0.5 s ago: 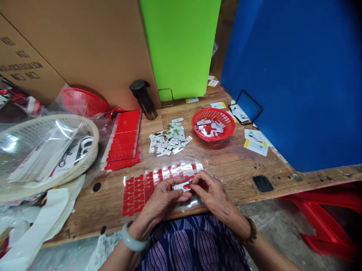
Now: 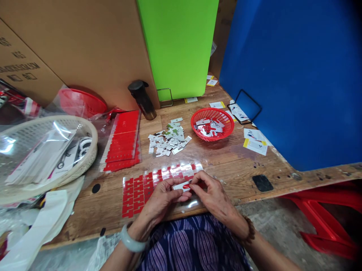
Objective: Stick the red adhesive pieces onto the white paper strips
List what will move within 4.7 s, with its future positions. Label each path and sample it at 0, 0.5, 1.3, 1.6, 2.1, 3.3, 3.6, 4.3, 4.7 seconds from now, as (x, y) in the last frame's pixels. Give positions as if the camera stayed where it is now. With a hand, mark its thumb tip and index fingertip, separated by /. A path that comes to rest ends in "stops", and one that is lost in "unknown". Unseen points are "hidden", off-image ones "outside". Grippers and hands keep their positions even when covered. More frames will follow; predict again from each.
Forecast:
white paper strip: (181, 187) (179, 184) (178, 183) (178, 184) (176, 185) (178, 176) hidden hidden hidden
red adhesive piece: (187, 187) (185, 185) (185, 184) (185, 185) (182, 185) (182, 177) hidden hidden hidden
white paper strip: hidden hidden hidden hidden hidden hidden hidden (181, 145) (172, 173)
left hand: (188, 191)/(187, 181) (188, 186)/(184, 179) (187, 187)/(184, 180) (188, 187)/(185, 181) (185, 188)/(182, 180) (178, 180)/(177, 173) (180, 182)/(178, 176) (179, 180)/(178, 177) (174, 173)/(175, 176)
right hand: (193, 185)/(194, 187) (192, 186)/(191, 189) (193, 183)/(191, 185) (193, 183)/(191, 185) (195, 175)/(194, 169) (187, 172)/(189, 174) (198, 140)/(195, 138) (188, 146)/(187, 152) (174, 175)/(177, 177)

